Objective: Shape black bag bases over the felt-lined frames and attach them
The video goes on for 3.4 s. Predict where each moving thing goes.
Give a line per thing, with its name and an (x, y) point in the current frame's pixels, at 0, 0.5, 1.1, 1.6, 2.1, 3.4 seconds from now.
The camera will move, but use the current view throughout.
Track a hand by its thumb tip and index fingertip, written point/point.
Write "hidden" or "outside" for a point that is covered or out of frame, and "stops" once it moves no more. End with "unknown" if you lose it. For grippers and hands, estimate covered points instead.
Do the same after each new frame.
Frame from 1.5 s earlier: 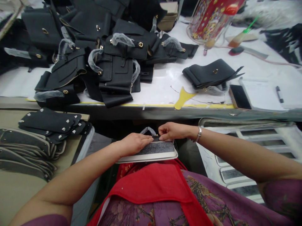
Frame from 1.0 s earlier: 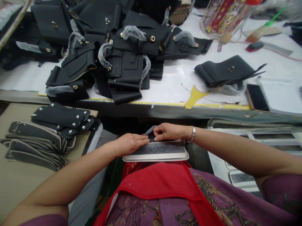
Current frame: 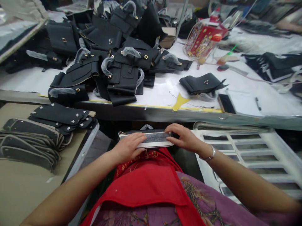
black bag with felt-lined base: (146, 139) (144, 138) (145, 138) (145, 136) (144, 135) (142, 133)
left hand: (143, 147)/(145, 138) (156, 146)/(155, 147) (154, 143)/(153, 143) (154, 141)/(153, 141) (148, 140)/(150, 139) (124, 141)/(124, 141)
right hand: (165, 138)/(164, 134) (167, 144)/(166, 146) (165, 144)/(165, 152) (163, 141)/(160, 146) (153, 141)/(150, 145) (133, 141)/(129, 147)

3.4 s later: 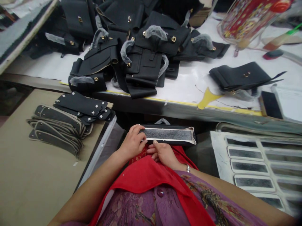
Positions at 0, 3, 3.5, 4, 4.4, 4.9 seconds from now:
black bag with felt-lined base: (165, 134) hidden hidden (175, 148) (170, 144) (172, 143)
yellow plastic scraper tool: (207, 99) (214, 109) (214, 111) (213, 146) (198, 141) (197, 143)
right hand: (154, 141)/(149, 147) (218, 108)/(217, 112) (219, 105)/(217, 112) (225, 144)/(212, 151) (208, 135)/(202, 143) (201, 130)/(199, 136)

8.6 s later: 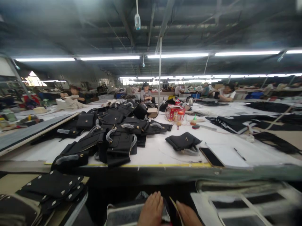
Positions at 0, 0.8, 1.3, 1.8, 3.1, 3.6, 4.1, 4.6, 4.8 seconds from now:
black bag with felt-lined base: (138, 214) (135, 209) (133, 209) (132, 210) (133, 212) (134, 212) (132, 207) (133, 211) (132, 211)
yellow plastic scraper tool: (177, 210) (173, 221) (172, 218) (175, 216) (175, 216) (175, 220) (170, 216) (171, 220) (172, 212)
left hand: (164, 211)/(163, 196) (161, 217)/(159, 185) (158, 214)/(159, 184) (159, 219)/(160, 188) (161, 218)/(158, 187) outside/(161, 191) outside/(158, 188) outside/(159, 190) (162, 220)/(158, 187)
right hand: (177, 196)/(173, 209) (166, 199)/(169, 206) (163, 195)/(168, 203) (161, 199)/(166, 203) (161, 197)/(166, 203) (163, 196)/(167, 203) (163, 197)/(167, 203) (163, 197)/(167, 204) (161, 193)/(164, 198)

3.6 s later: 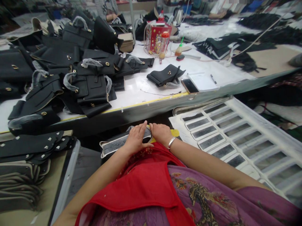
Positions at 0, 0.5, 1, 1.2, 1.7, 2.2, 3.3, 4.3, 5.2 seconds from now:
yellow plastic scraper tool: (160, 136) (156, 135) (157, 137) (158, 132) (152, 128) (167, 132) (134, 129) (102, 131) (109, 132)
left hand: (152, 144)/(147, 122) (152, 143)/(144, 121) (151, 142)/(146, 122) (151, 139)/(145, 120) (148, 141)/(141, 120) (149, 136)/(143, 123) (84, 148)/(92, 140) (92, 148)/(106, 144) (95, 146)/(105, 144)
right hand: (150, 125)/(154, 129) (150, 126)/(153, 128) (150, 126)/(154, 129) (148, 124)/(151, 126) (141, 123)/(145, 124) (163, 123)/(165, 125) (122, 124)/(130, 126) (91, 146)/(100, 141) (93, 144)/(105, 141)

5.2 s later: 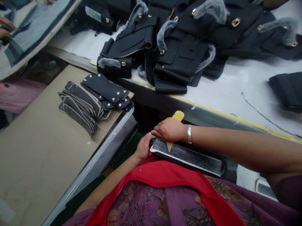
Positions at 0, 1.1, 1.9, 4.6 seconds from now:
yellow plastic scraper tool: (172, 131) (201, 213) (142, 171) (162, 188)
left hand: (150, 133)/(158, 136) (145, 135)/(156, 131) (137, 130)/(155, 132) (161, 132)/(164, 128)
right hand: (152, 133)/(160, 133) (194, 180)/(184, 180) (149, 154)/(144, 156) (169, 171)/(160, 171)

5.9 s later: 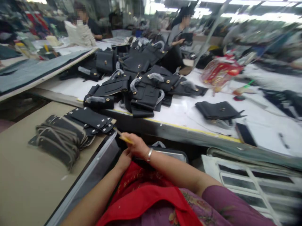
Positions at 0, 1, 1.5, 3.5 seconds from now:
black bag with felt-lined base: (163, 154) (163, 160) (160, 161) (164, 162)
yellow plastic scraper tool: (126, 138) (196, 121) stops
right hand: (125, 146)/(121, 138) (186, 181)/(177, 154) (189, 175)/(184, 157) (261, 221)/(251, 213)

